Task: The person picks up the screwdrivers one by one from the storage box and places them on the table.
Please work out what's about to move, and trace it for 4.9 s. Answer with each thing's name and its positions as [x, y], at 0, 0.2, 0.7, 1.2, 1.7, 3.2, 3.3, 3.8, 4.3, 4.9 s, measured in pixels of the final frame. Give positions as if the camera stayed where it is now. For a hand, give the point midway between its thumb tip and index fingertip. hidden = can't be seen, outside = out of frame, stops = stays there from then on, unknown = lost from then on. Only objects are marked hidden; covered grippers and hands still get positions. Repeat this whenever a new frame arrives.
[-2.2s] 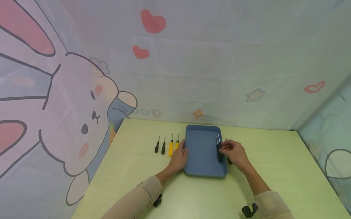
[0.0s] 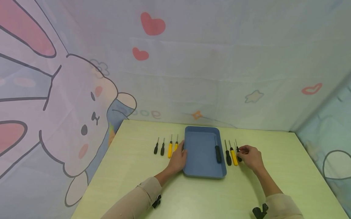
right hand: [233, 149] [234, 151] [234, 152] [233, 152] [233, 147] [213, 141] [212, 142] [207, 146] [205, 149] [210, 148]

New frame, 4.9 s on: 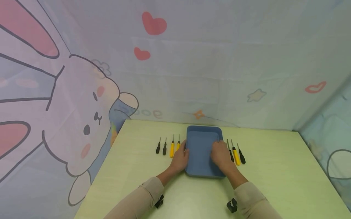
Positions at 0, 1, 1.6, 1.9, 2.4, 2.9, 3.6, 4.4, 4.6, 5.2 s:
large black screwdriver: hidden [211, 149] [207, 149] [210, 150] [217, 148] [223, 146] [230, 145] [239, 145] [241, 145] [246, 146]
right hand: [212, 147] [211, 149] [205, 148] [207, 148] [213, 145] [218, 143] [225, 143] [234, 142] [235, 142] [240, 143]

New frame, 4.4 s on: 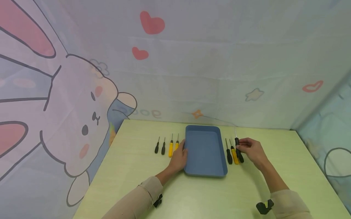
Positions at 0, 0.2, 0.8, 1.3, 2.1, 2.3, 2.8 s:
large black screwdriver: [237, 144] [239, 144] [244, 145] [246, 147] [245, 151] stops
right hand: [232, 141] [234, 142] [238, 143] [240, 144] [240, 149] stops

